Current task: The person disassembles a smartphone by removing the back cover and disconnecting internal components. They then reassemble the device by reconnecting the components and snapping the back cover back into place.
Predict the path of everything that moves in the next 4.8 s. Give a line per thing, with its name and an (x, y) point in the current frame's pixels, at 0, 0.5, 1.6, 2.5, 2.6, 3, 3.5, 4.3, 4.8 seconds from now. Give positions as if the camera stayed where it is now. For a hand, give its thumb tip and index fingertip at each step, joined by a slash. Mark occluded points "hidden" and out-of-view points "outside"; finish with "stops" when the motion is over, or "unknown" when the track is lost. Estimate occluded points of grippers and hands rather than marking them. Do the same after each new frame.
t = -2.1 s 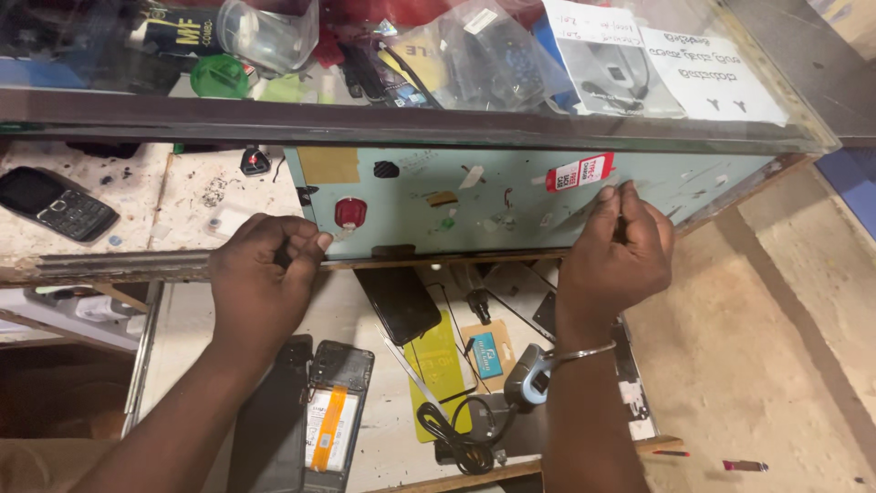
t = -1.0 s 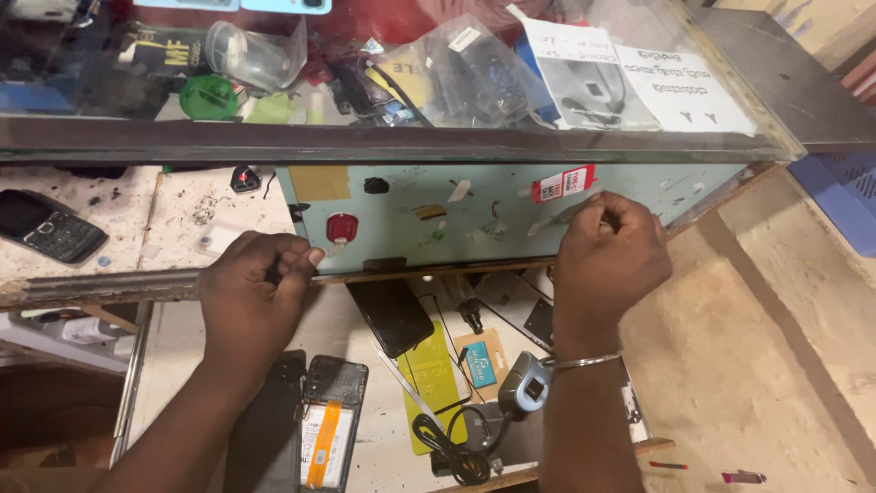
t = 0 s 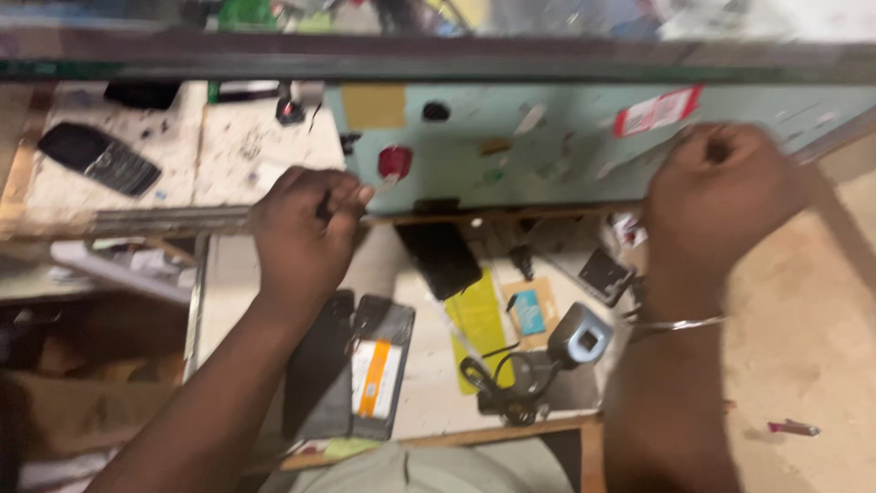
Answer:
left hand: (361, 188)/(352, 188) (363, 206)/(355, 204) (278, 253)/(271, 251) (319, 293)/(312, 281) (337, 314)/(331, 300) (375, 380)/(377, 379) (363, 381)/(360, 376) (359, 400)/(297, 316) (361, 398)/(299, 319)
right hand: (703, 148)/(699, 152) (714, 129)/(710, 124) (687, 136)/(687, 146) (506, 270)/(505, 269) (443, 325)/(443, 320) (391, 376)/(390, 372) (389, 368)/(390, 351) (366, 340)/(368, 332) (360, 344)/(364, 333)

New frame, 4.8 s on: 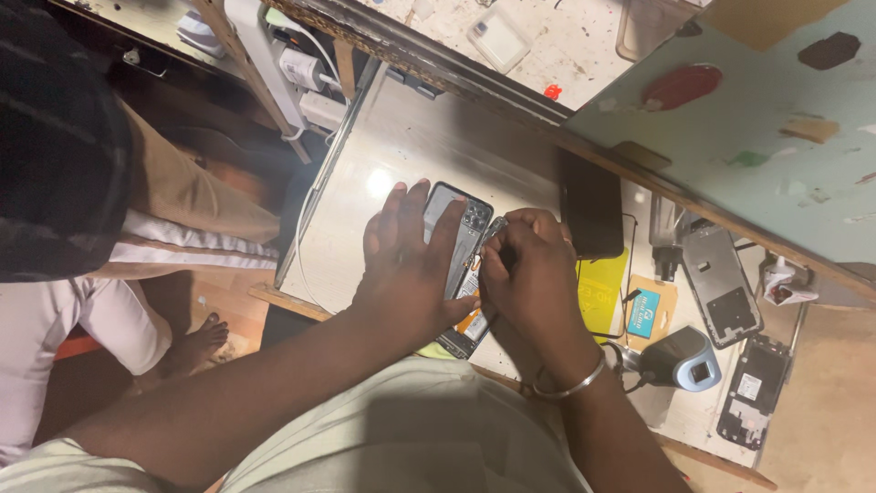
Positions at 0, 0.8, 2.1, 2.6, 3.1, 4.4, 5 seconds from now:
black smartphone body: (474, 301) (474, 301) (474, 301) (474, 301) (499, 292) (509, 301) (524, 308)
dark phone back cover: (452, 240) (452, 240) (452, 240) (452, 240) (462, 257) (499, 284) (506, 285)
left hand: (470, 306)/(456, 200) (470, 307)/(447, 199) (470, 307)/(448, 195) (471, 306)/(444, 194) (445, 306)/(410, 204) (477, 338)/(467, 287) (495, 336)/(468, 276)
right hand: (488, 254)/(498, 245) (499, 236)/(509, 220) (493, 250)/(506, 220) (492, 248)/(503, 219) (491, 311)/(544, 227) (503, 304)/(539, 240) (601, 242)/(541, 238)

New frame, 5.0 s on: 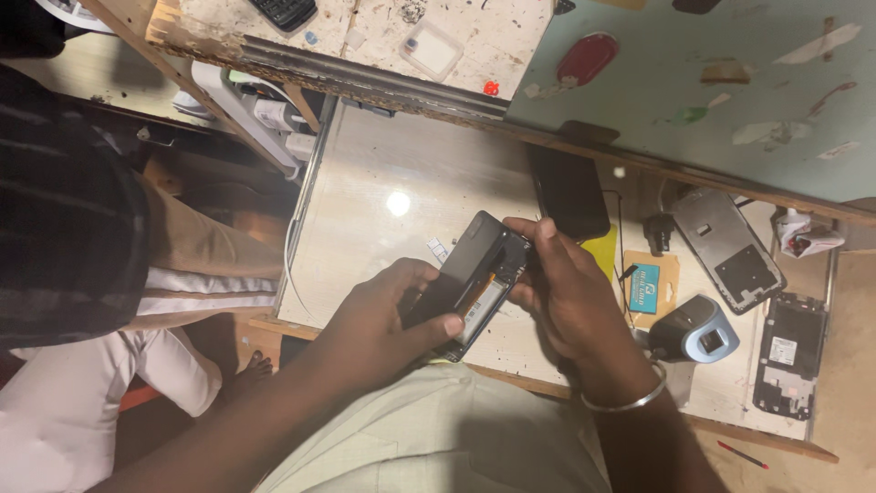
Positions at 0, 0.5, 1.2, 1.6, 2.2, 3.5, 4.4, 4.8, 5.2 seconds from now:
black smartphone body: (486, 297) (482, 290) (474, 296) (467, 281) (487, 266) (482, 258) (475, 230) (486, 218) (470, 257)
dark phone back cover: (456, 277) (475, 286) (470, 295) (464, 281) (489, 266) (487, 258) (474, 230) (486, 218) (469, 257)
left hand: (459, 327)/(434, 275) (464, 307)/(444, 272) (448, 265)/(469, 264) (449, 258)/(474, 243) (452, 271)/(471, 248) (468, 287)/(482, 232) (459, 229)/(476, 208) (467, 223)/(485, 203) (452, 248)/(475, 237)
right hand: (546, 221)/(499, 228) (513, 244)/(504, 222) (497, 282)/(506, 232) (469, 313)/(484, 257) (457, 344)/(476, 264) (466, 348)/(502, 250) (515, 301)/(502, 326) (472, 312)/(461, 333) (512, 324)/(516, 361)

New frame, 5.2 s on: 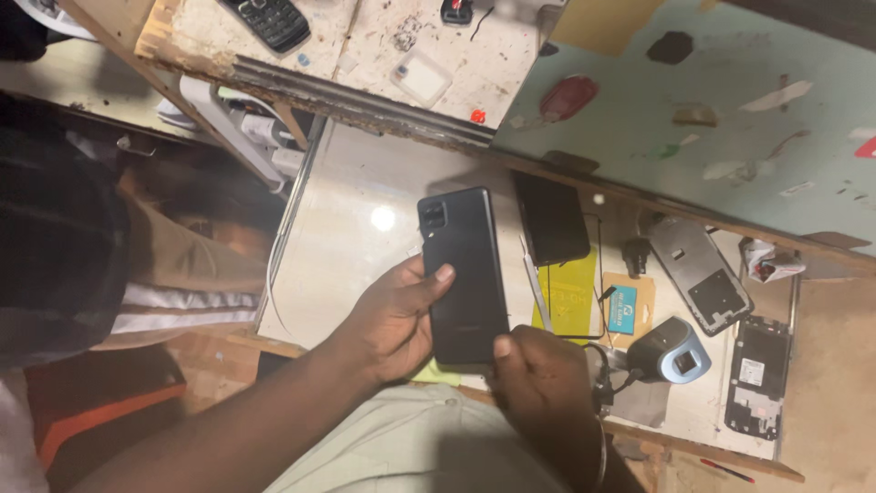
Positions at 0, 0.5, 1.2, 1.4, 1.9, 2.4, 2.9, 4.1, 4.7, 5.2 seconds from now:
black smartphone body: (463, 277) (481, 333) (475, 332) (483, 335) (491, 341) (490, 348) (473, 333) (457, 289) (437, 270) (439, 280)
dark phone back cover: (463, 277) (481, 333) (475, 332) (483, 335) (491, 341) (490, 348) (473, 333) (460, 289) hidden hidden
left hand: (448, 268)/(469, 258) (465, 310)/(497, 308) (455, 316)/(490, 318) (463, 326)/(496, 324) (478, 341)/(502, 339) (483, 348)/(502, 345) (445, 288)/(488, 307) (405, 266)/(481, 264) (459, 272)/(449, 231) (457, 279)/(444, 234)
right hand: (503, 343)/(506, 380) (527, 287)/(544, 322) (505, 320)/(533, 348) (520, 313)/(542, 335) (542, 282)/(547, 292) (507, 277)/(519, 282) (498, 329)/(524, 362) (503, 346)/(492, 397) (467, 352)/(491, 377) (466, 334)/(489, 355)

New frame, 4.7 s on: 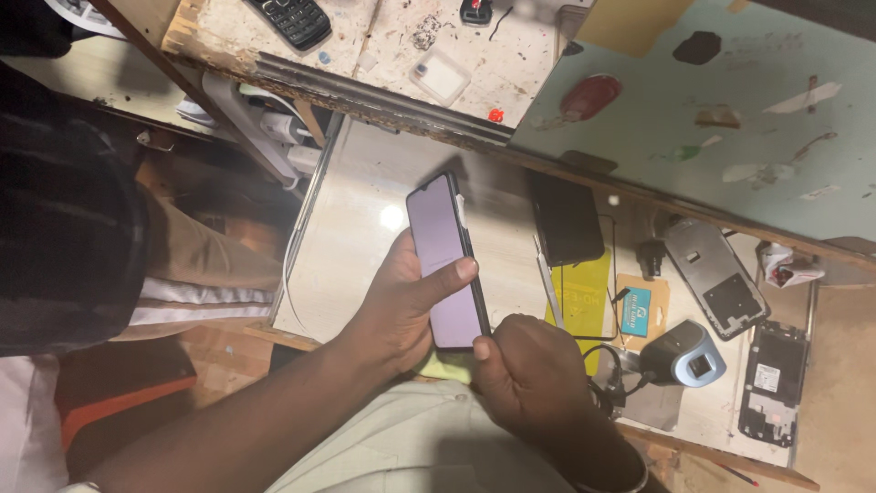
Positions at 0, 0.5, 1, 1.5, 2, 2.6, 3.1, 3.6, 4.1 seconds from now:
black smartphone body: (448, 263) (449, 274) (454, 286) (452, 284) (461, 288) (464, 310) (471, 316) (476, 325) (443, 301)
left hand: (469, 265)/(459, 224) (467, 272)/(454, 227) (466, 281)/(460, 240) (462, 279)/(456, 248) (468, 282)/(464, 251) (470, 275)/(477, 262) (481, 283)/(483, 268) (484, 292)/(489, 279) (446, 249)/(467, 262)
right hand: (478, 345)/(502, 370) (477, 327)/(499, 348) (486, 300)/(490, 300) (489, 310)/(500, 284) (494, 313)/(506, 287) (499, 315)/(509, 290) (520, 290)/(513, 271) (520, 307)/(527, 304) (515, 311)/(524, 316)

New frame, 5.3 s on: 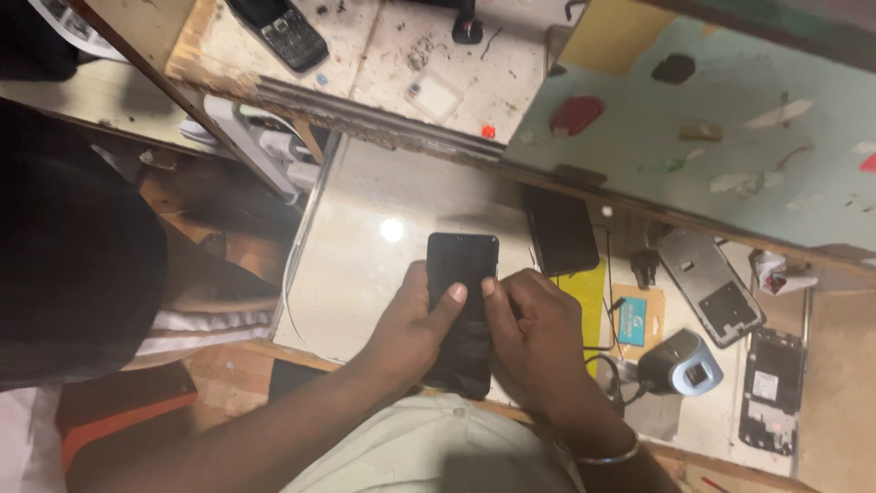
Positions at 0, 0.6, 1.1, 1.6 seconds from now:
black smartphone body: (461, 315) (452, 324) (438, 312) (353, 280)
left hand: (459, 289)/(458, 277) (453, 292)/(445, 278) (434, 262)/(445, 275) (348, 231)/(365, 243)
right hand: (486, 287)/(498, 304) (479, 289)/(487, 303) (508, 294)/(508, 264) (509, 274)/(508, 262)

